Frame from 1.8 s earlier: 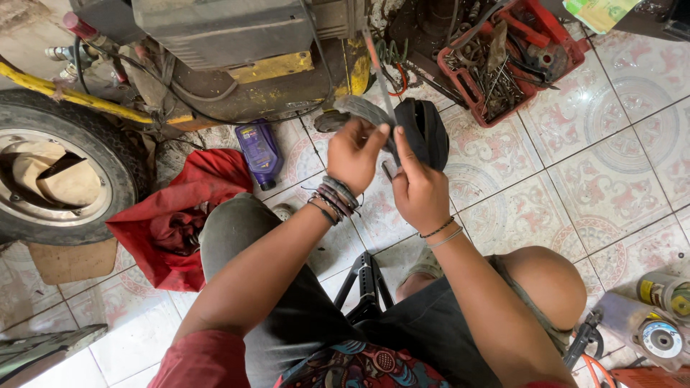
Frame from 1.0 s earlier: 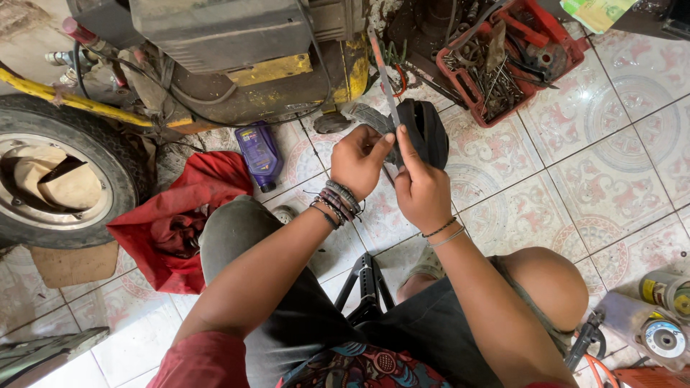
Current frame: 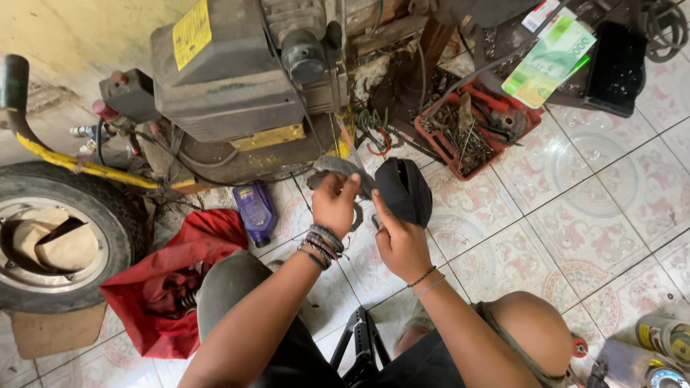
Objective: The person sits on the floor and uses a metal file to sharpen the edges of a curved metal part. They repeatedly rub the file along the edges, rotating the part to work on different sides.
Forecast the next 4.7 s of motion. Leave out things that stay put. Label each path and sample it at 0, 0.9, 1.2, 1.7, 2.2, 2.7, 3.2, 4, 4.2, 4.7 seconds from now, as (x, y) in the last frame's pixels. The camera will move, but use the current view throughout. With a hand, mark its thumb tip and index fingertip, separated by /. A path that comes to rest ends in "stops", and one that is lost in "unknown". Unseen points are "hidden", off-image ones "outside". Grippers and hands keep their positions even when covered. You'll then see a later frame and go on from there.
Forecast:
metal file with rusty orange tip: (360, 167) (363, 168) (358, 178) (356, 177) (358, 165) (368, 165) (374, 169) (359, 174) (371, 168) (365, 173)
curved gray metal brake shoe: (345, 168) (350, 176) (343, 171) (340, 163) (343, 160) (350, 169) (359, 178) (339, 158) (355, 172) (347, 166)
left hand: (355, 176)/(354, 185) (363, 185)/(362, 193) (350, 176)/(352, 185) (339, 167)/(344, 178) (345, 164)/(349, 174) (361, 178)/(360, 184) (367, 189)/(366, 194) (343, 164)/(345, 170) (364, 186)/(363, 189) (358, 174)/(357, 180)

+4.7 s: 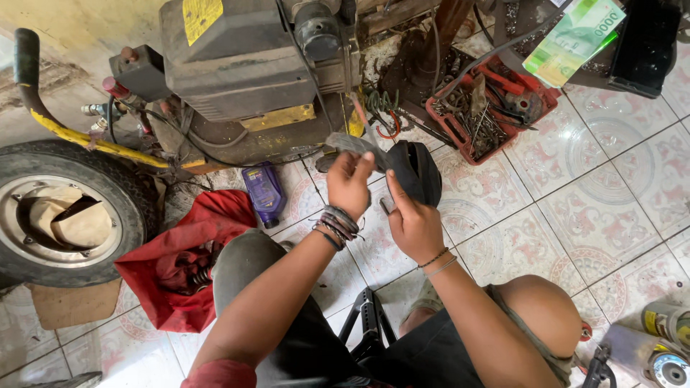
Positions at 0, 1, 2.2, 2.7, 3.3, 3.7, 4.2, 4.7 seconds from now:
curved gray metal brake shoe: (358, 145) (350, 139) (351, 137) (360, 142) (355, 138) (373, 159) (357, 149) (351, 142)
left hand: (369, 153)/(368, 159) (357, 145)/(359, 151) (357, 142)/(359, 150) (370, 148)/(369, 155) (363, 143)/(364, 149) (385, 172)/(380, 178) (370, 158)/(367, 166) (358, 147)/(359, 157)

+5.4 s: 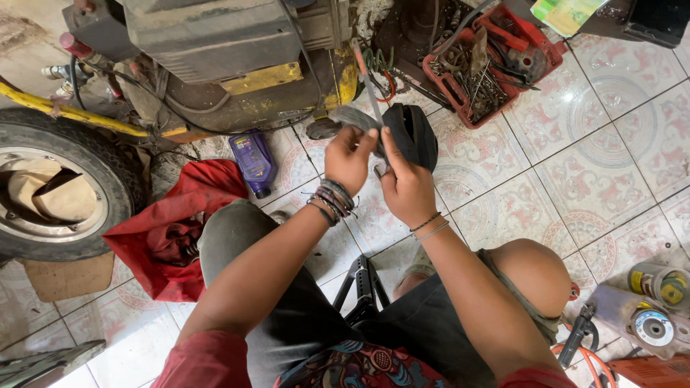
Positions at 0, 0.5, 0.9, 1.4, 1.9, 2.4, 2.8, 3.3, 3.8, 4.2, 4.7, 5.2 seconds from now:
metal file with rusty orange tip: (376, 108) (361, 115) (366, 112) (381, 109) (381, 108) (362, 113) (367, 112) (378, 109) (381, 109) (363, 113) (370, 110) (385, 107)
curved gray metal brake shoe: (359, 120) (338, 103) (346, 102) (366, 123) (367, 124) (345, 108) (349, 106) (362, 124) (367, 130) (342, 106) (351, 109) (370, 124)
left hand: (373, 130)/(369, 140) (345, 107)/(348, 119) (354, 108)/(355, 117) (381, 136)/(378, 144) (380, 139)/(376, 147) (357, 113)/(357, 125) (359, 112)/(359, 123) (378, 136)/(373, 144) (380, 144)/(374, 150) (352, 111)/(353, 120) (363, 119)/(361, 126) (382, 140)/(376, 147)

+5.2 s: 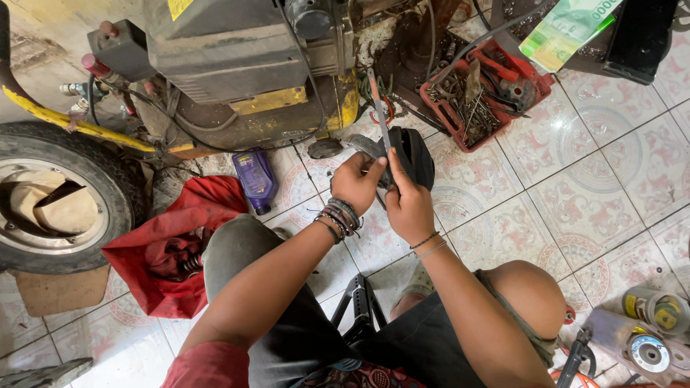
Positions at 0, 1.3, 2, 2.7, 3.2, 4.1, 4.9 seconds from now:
metal file with rusty orange tip: (385, 131) (373, 130) (369, 133) (358, 138) (370, 134) (364, 136) (383, 129)
curved gray metal brake shoe: (370, 147) (352, 128) (351, 131) (339, 122) (350, 126) (344, 127) (368, 147)
left hand: (381, 162)/(375, 168) (363, 136)/(362, 144) (361, 137)/(361, 146) (340, 126)/(344, 137) (358, 132)/(360, 143) (351, 131)/(351, 142) (382, 162)/(374, 169)
right hand: (396, 186)/(388, 147) (390, 188)/(379, 148) (390, 192)/(377, 156) (384, 197)/(370, 159) (387, 192)/(377, 152) (385, 194)/(372, 156) (395, 186)/(388, 146)

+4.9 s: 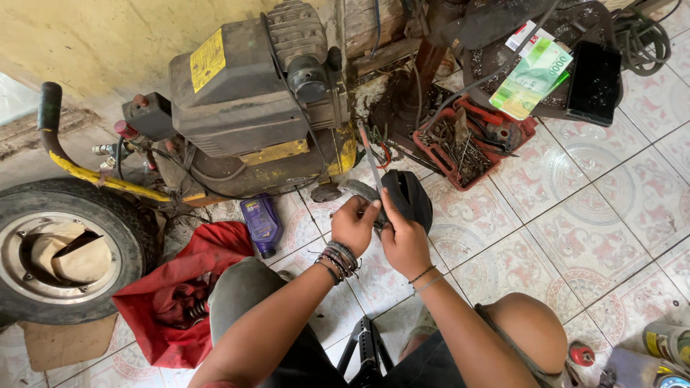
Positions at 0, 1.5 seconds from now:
curved gray metal brake shoe: (364, 191) (351, 175)
left hand: (378, 204)/(372, 210) (362, 181)/(361, 189)

